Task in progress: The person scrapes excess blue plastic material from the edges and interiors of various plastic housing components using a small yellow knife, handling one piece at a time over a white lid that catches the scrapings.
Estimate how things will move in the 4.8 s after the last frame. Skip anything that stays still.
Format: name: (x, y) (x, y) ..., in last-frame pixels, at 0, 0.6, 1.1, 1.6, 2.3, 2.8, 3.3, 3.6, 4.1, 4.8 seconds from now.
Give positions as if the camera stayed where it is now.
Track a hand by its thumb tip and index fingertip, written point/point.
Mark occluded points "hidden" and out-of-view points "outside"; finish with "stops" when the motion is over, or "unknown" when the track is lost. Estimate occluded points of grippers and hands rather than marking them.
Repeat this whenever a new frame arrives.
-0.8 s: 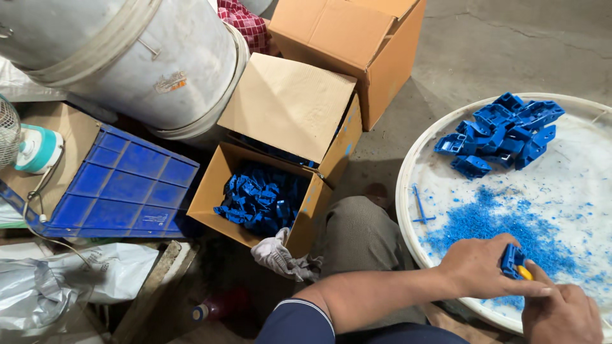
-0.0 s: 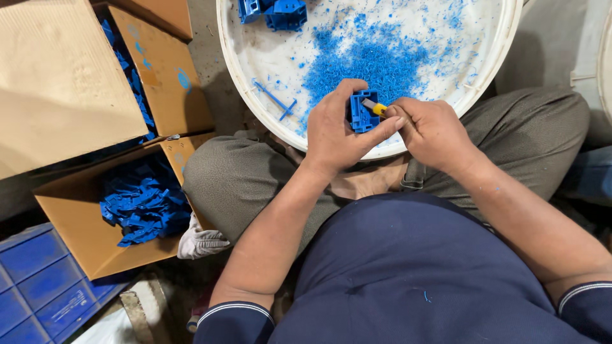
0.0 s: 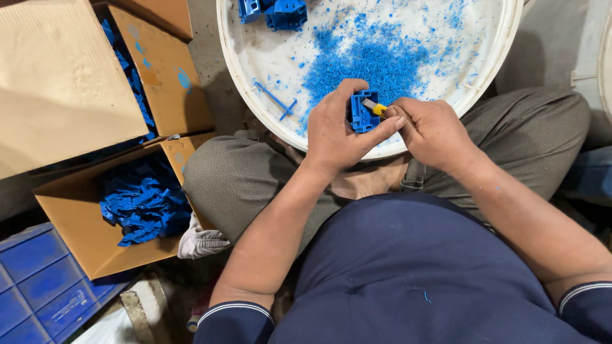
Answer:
small yellow knife: (381, 110) (373, 114) (386, 114) (383, 115) (382, 116) (381, 118) (381, 118) (382, 119) (381, 118) (378, 130)
left hand: (399, 122)/(367, 89) (395, 123)/(366, 96) (394, 127)/(363, 92) (395, 129)/(367, 97) (392, 129)/(368, 96) (391, 130)/(366, 96) (389, 130)/(367, 96) (389, 130)/(367, 97) (388, 129)/(367, 96) (380, 141)/(372, 108)
right hand: (392, 119)/(391, 115) (384, 121)/(383, 122) (393, 125)/(386, 108) (394, 126)/(384, 106) (394, 123)/(386, 106) (393, 125)/(385, 110) (393, 125)/(386, 110) (392, 126)/(386, 110) (392, 125)/(384, 109) (383, 135)/(382, 128)

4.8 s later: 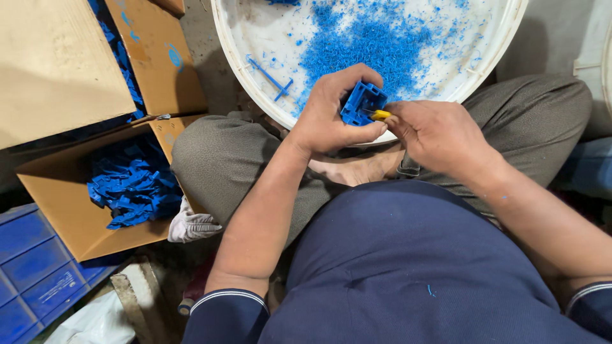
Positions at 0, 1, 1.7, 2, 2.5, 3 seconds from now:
blue plastic housing: (362, 103) (332, 122) (386, 92) (368, 96) (349, 98) (350, 99)
small yellow knife: (382, 115) (419, 79) (411, 77) (408, 74) (397, 80) (384, 98)
left hand: (383, 126)/(377, 91) (343, 129)/(331, 92) (397, 110)/(379, 85) (392, 118)/(356, 60) (351, 104)/(339, 75) (350, 104)/(341, 78)
right hand: (387, 121)/(385, 113) (423, 87)/(417, 77) (403, 89)/(402, 93) (403, 90)/(392, 91) (401, 85)/(397, 76) (383, 101)/(385, 97)

